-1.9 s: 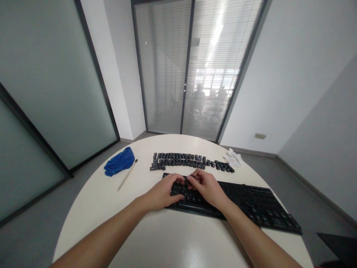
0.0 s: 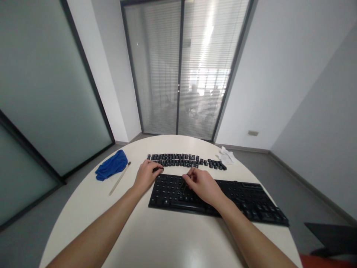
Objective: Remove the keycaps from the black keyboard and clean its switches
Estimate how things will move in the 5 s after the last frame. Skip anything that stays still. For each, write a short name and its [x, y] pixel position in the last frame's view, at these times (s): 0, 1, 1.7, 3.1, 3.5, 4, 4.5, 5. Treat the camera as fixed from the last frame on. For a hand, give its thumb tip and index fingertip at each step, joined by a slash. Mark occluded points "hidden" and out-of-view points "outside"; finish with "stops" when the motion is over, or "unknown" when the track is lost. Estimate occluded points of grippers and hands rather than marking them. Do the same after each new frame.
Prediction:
black keycap: hidden hidden hidden [176, 195] [177, 192] [175, 187] stops
left hand: [162, 170]/[163, 168] [157, 167]/[161, 163] [174, 198]/[175, 189] [172, 200]/[174, 192] [175, 198]/[174, 190] [172, 194]/[176, 187] [173, 195]/[176, 188] [175, 194]/[179, 193]
right hand: [184, 175]/[189, 182] [184, 175]/[187, 180] [179, 179]/[181, 183] [178, 179]/[180, 183] [178, 177]/[181, 179] stops

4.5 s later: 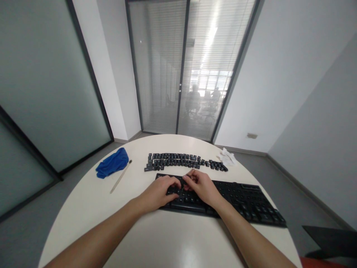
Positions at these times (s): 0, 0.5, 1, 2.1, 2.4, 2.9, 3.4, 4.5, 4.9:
wire keycap puller: [187, 177] [187, 177] [188, 178] [190, 181] [189, 182] [193, 183] stops
black keycap: [180, 187] [180, 189] hidden [167, 167] stops
left hand: [177, 195]/[180, 188] [179, 194]/[183, 193] [180, 194]/[184, 193] [168, 168]/[169, 165] [168, 169]/[169, 167] [166, 169]/[167, 166] [167, 169]/[167, 166] [180, 205]/[184, 189] [180, 205]/[184, 189]
right hand: [183, 177]/[186, 181] [183, 177]/[186, 180] [184, 176]/[187, 180] [185, 179]/[189, 185] [185, 179]/[189, 185] [191, 175]/[193, 181] [190, 179]/[192, 184] [188, 184]/[189, 189] [189, 181]/[191, 187]

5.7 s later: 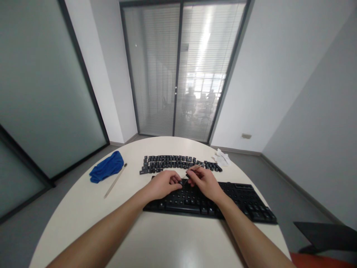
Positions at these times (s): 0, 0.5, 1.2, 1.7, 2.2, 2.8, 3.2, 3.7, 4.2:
wire keycap puller: [190, 174] [191, 174] [189, 175] [189, 177] [188, 179] [189, 186] stops
black keycap: [182, 182] [183, 183] [183, 185] [173, 168] [165, 170] [165, 170] [164, 170] [164, 170] hidden
left hand: [182, 187]/[181, 183] [183, 188]/[184, 182] [182, 188]/[186, 185] [173, 171]/[178, 166] [166, 172]/[168, 170] [165, 172]/[167, 170] [164, 171]/[166, 170] [165, 172]/[166, 170] [173, 169]/[174, 168]
right hand: [188, 172]/[187, 175] [188, 170]/[188, 174] [186, 172]/[187, 176] [186, 173]/[189, 178] [186, 174]/[189, 181] [186, 181]/[190, 186] [186, 186]/[190, 191] [187, 188]/[191, 192] [187, 185]/[191, 190]

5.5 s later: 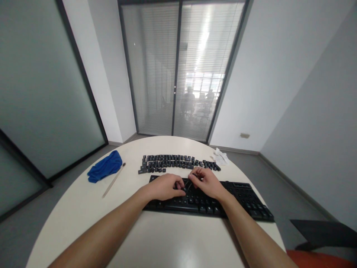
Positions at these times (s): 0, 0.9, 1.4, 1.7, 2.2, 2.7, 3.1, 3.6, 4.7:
black keycap: [185, 191] [185, 182] [187, 185] [186, 187] [168, 169] stops
left hand: [185, 195]/[184, 190] [183, 190]/[187, 181] [187, 190]/[189, 187] [187, 190]/[190, 189] [169, 171]/[171, 168] [168, 171]/[169, 169] [167, 171]/[169, 169] [163, 171]/[166, 168] [169, 169]/[169, 167]

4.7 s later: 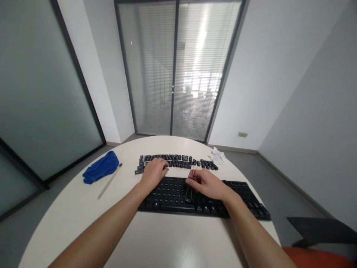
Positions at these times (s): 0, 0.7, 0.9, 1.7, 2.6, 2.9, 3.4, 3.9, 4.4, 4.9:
wire keycap puller: [191, 186] [191, 185] [190, 185] [187, 186] [192, 174] [193, 173] [191, 173] [192, 173] [193, 174] [193, 180]
black keycap: [189, 200] [189, 200] [188, 200] [185, 199] [185, 181] [186, 182] [184, 182] [185, 184] [184, 183] [172, 165]
left hand: [167, 169]/[168, 167] [179, 216]/[189, 187] [177, 217]/[186, 188] [177, 213]/[180, 190] [185, 185]/[183, 183] [185, 186]/[185, 182] [183, 190]/[187, 178] [185, 187]/[189, 185] [186, 183]/[190, 182] [171, 166]/[174, 163]
right hand: [187, 181]/[190, 185] [186, 183]/[189, 187] [186, 182]/[188, 187] [183, 185]/[185, 189] [190, 172]/[190, 177] [190, 171]/[189, 175] [188, 171]/[189, 175] [188, 169]/[190, 174] [191, 165]/[193, 172] [189, 172]/[195, 182]

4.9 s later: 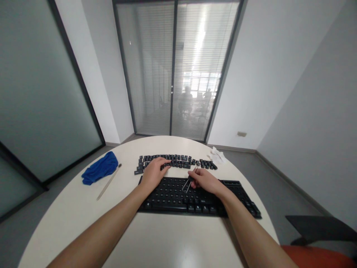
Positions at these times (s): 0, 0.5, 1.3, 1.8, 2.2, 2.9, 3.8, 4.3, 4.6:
black keycap: hidden hidden hidden hidden hidden [186, 200] [186, 200] [185, 198] [182, 187]
left hand: [169, 166]/[171, 163] [170, 172]/[171, 169] [169, 171]/[170, 169] [170, 170]/[171, 173] [170, 169]/[171, 171] [179, 182]/[177, 184] [182, 206]/[185, 194] [184, 205]/[184, 195] [182, 193]/[183, 189]
right hand: [186, 172]/[192, 181] [186, 172]/[192, 185] [186, 173]/[192, 187] [186, 173]/[193, 185] [186, 173]/[193, 185] [184, 181]/[188, 187] [184, 184]/[186, 189] [185, 181]/[186, 185] [185, 176]/[186, 183]

